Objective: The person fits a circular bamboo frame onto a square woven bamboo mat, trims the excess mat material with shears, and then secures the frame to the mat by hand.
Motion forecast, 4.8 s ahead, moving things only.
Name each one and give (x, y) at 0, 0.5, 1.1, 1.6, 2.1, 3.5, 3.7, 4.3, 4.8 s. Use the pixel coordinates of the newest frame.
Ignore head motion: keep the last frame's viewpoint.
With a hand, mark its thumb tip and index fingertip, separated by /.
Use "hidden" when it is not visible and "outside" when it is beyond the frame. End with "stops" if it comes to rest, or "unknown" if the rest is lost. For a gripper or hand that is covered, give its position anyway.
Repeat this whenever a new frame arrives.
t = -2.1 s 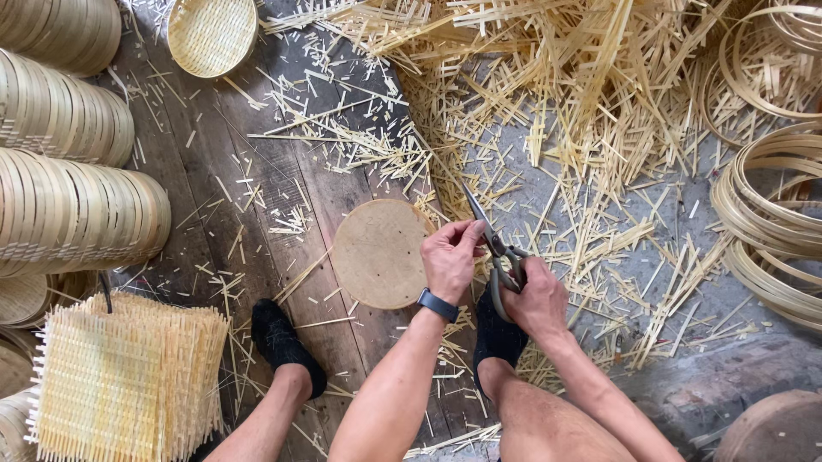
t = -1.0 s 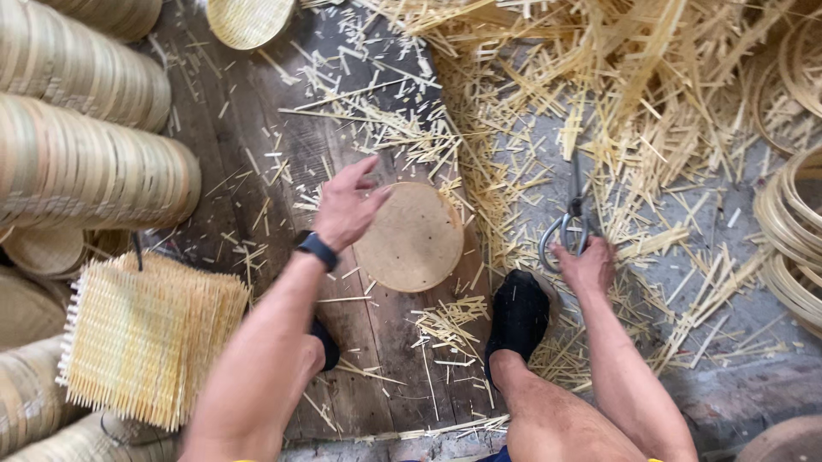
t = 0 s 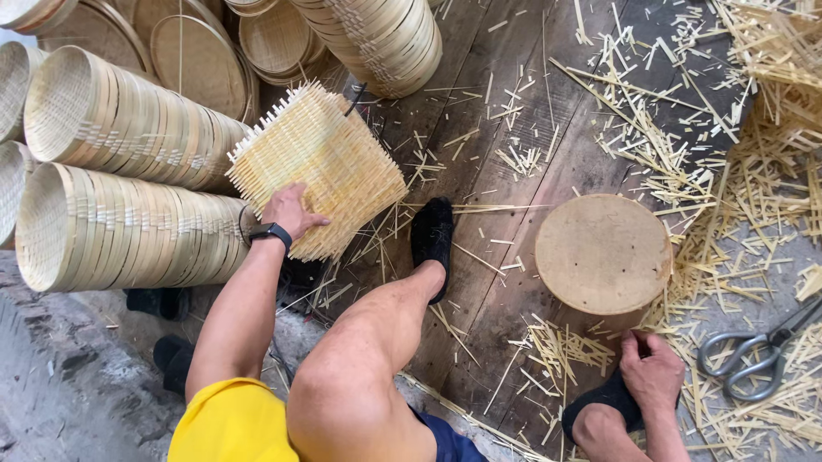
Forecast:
woven bamboo mat: (306, 164) (288, 124) (596, 258) (592, 264) (582, 258) (610, 256) stops
left hand: (327, 220)/(302, 182) (273, 162)/(279, 152) (542, 307)/(566, 297) (536, 241)/(531, 228) (532, 242)/(531, 230) (506, 213)/(480, 189) (504, 211)/(480, 189) (496, 209)/(478, 188) (493, 208)/(475, 189)
right hand: (626, 332)/(633, 335) (628, 335)/(634, 335) (685, 314)/(656, 305) (647, 305)/(650, 300) (767, 372)/(782, 375) outside outside outside outside

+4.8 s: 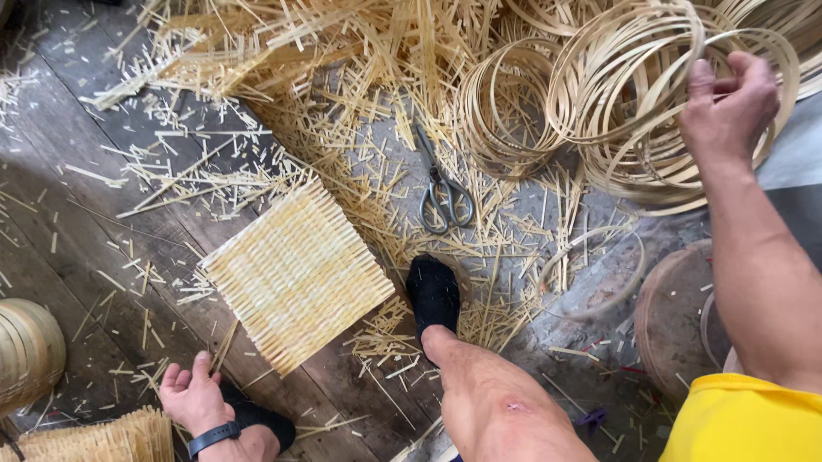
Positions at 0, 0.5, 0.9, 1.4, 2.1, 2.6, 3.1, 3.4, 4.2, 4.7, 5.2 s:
thin bamboo hoop: (638, 74) (536, 269) (485, 180) (381, 307) (363, 341) (303, 291) (306, 336) (278, 340) (291, 284) stops
left hand: (204, 355)/(176, 365) (196, 362)/(171, 374) (279, 304)/(263, 286) (309, 294)/(326, 282) (248, 279)/(284, 330) (200, 297)/(221, 296) (184, 320)/(199, 348) (169, 341)/(197, 352) (245, 312)/(231, 306) (251, 312)/(240, 309) (251, 316)/(238, 313)
right hand: (710, 74)/(726, 67) (561, 276)/(569, 281) (587, 172)/(563, 208) (347, 294)/(336, 256) (294, 314)/(294, 300) (382, 219)/(359, 232) (334, 246)/(337, 273) (314, 268)/(321, 285) (317, 240)/(319, 227) (324, 243)/(323, 232) (324, 242)/(329, 234)

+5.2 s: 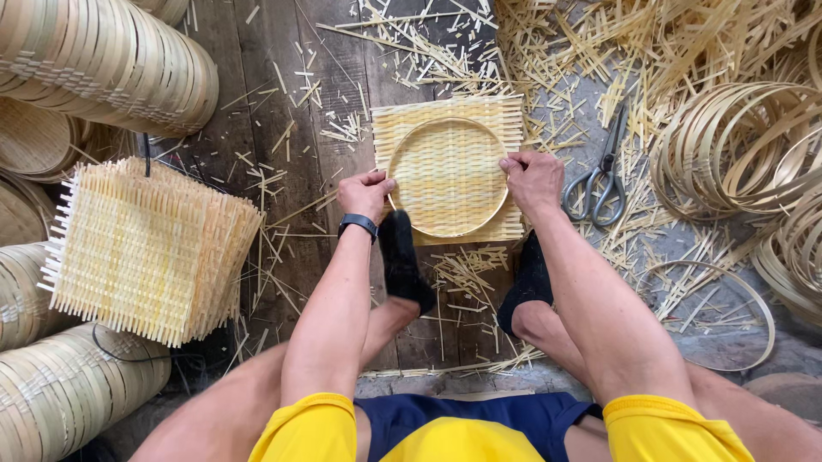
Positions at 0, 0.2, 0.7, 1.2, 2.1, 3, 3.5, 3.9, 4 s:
woven bamboo mat: (448, 169) (448, 169) (448, 169) (450, 163) (446, 179) (444, 185) (443, 188) (445, 171) (449, 146)
thin bamboo hoop: (447, 177) (448, 179) (448, 181) (453, 177) (446, 177) (444, 182) (443, 186) (445, 171) (450, 148)
left hand: (392, 184)/(382, 175) (392, 184)/(384, 176) (391, 186)/(385, 181) (432, 130)/(420, 114) (436, 112)/(434, 118) (402, 120)/(404, 139) (400, 127)/(403, 144) (440, 136)/(417, 136) (449, 134)/(425, 124)
right hand: (502, 161)/(508, 158) (502, 163)/(508, 159) (503, 165)/(509, 158) (423, 232)/(421, 174) (459, 115)/(454, 120) (412, 114)/(442, 139) (416, 118)/(445, 144) (620, 106)/(640, 125) (669, 127)/(690, 137)

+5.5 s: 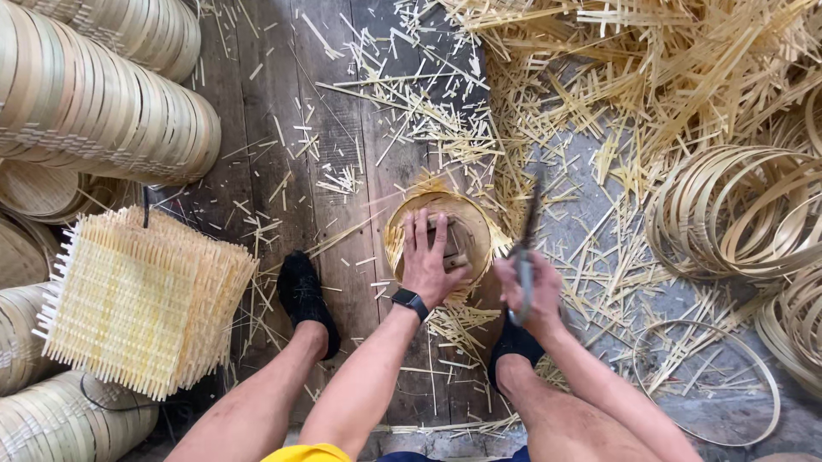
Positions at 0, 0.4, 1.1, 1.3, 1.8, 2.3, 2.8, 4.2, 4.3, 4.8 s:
large metal shears: (523, 254) (536, 255) (516, 231) (526, 234) (517, 233) (521, 229) (519, 225) (506, 226) (513, 234) (513, 235)
round wooden mold: (443, 240) (443, 240) (449, 248) (448, 245) (444, 248) (449, 248) (452, 253) (455, 258) (453, 260) (443, 260)
woven bamboo mat: (439, 240) (443, 240) (449, 247) (446, 246) (441, 250) (448, 249) (451, 253) (453, 258) (452, 260) (442, 260)
thin bamboo hoop: (439, 241) (441, 242) (449, 248) (446, 246) (441, 250) (449, 249) (452, 253) (453, 258) (452, 260) (442, 260)
left hand: (467, 273)/(442, 212) (457, 278)/(443, 212) (465, 278)/(448, 214) (457, 280)/(455, 216) (477, 257)/(432, 212) (473, 274)/(460, 221) (464, 286)/(472, 237) (468, 278)/(431, 222) (462, 281)/(435, 221) (464, 279)/(442, 222)
right hand: (491, 262)/(501, 269) (520, 271)/(548, 275) (522, 245)/(551, 236) (544, 243)/(559, 238) (544, 243)/(553, 235) (536, 247)/(555, 237) (532, 248)/(557, 228) (525, 253)/(542, 228) (535, 253)/(549, 233) (542, 246)/(553, 238)

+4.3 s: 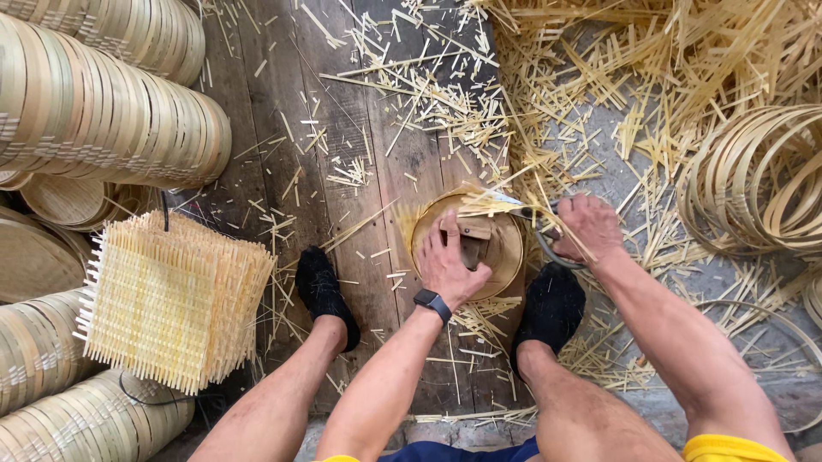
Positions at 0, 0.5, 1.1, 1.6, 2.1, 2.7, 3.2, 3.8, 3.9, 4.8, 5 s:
large metal shears: (533, 213) (533, 215) (534, 211) (532, 212) (538, 212) (570, 186) (616, 177) stops
bamboo offcut strip: hidden hidden (541, 260) (541, 260) (541, 260) (541, 260) (576, 276) hidden hidden hidden hidden
left hand: (480, 265)/(448, 205) (482, 263)/(456, 206) (487, 268)/(478, 212) (482, 273)/(493, 242) (484, 272)/(490, 265) (488, 268)/(488, 263) (478, 220)/(458, 195) (461, 189)/(453, 186) (462, 189)/(455, 186) (424, 232)/(418, 229) (420, 229)/(422, 229)
right hand: (558, 232)/(572, 210) (565, 224)/(577, 214) (560, 222)/(578, 208) (554, 227)/(572, 209) (564, 223)/(574, 217) (579, 208)/(605, 203) (555, 261)/(559, 262) (513, 224)/(520, 221) (513, 225)/(522, 222) (518, 248)/(521, 253) (524, 244)/(518, 246)

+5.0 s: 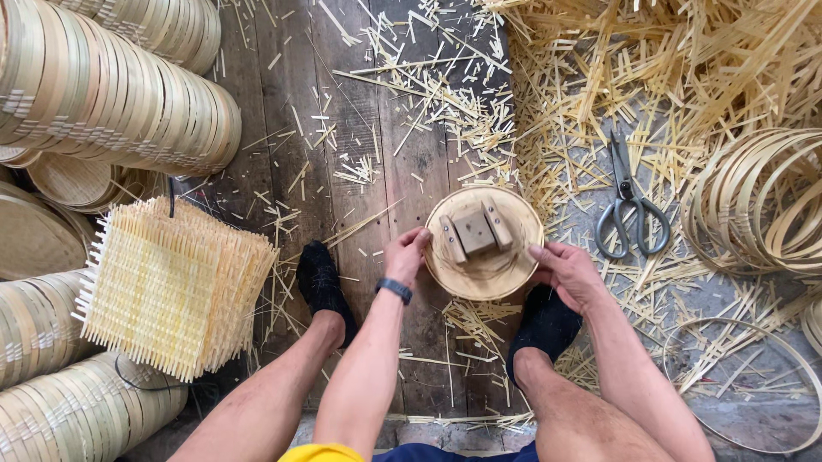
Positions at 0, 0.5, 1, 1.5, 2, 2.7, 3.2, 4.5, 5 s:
round wooden mold: (480, 239) (476, 237) (507, 232) (502, 246) (538, 261) (472, 235) (476, 223) (475, 218) (462, 205)
woven bamboo mat: (483, 243) (476, 241) (485, 218) (466, 214) (423, 211) outside outside hidden hidden
thin bamboo hoop: (483, 243) (476, 241) (486, 218) (466, 214) (423, 211) outside outside hidden hidden
woven bamboo mat: (154, 289) (154, 289) (154, 289) (154, 289) (154, 289) (154, 289) (146, 285) (144, 282) (141, 274)
left hand: (427, 231)/(428, 231) (450, 275)/(454, 275) (470, 245)/(465, 215) (428, 219)/(437, 198) (391, 231)/(397, 230) (421, 234)/(409, 222) (250, 299)/(183, 259) (224, 286)/(184, 272) (204, 297)/(196, 285)
right hand: (531, 251)/(525, 254) (508, 270)/(507, 279) (511, 232)/(502, 220) (527, 246)/(494, 240) (572, 272)/(541, 256) (518, 246)/(501, 245) (511, 250)/(501, 254) (510, 241)/(502, 249) (510, 244)/(500, 258)

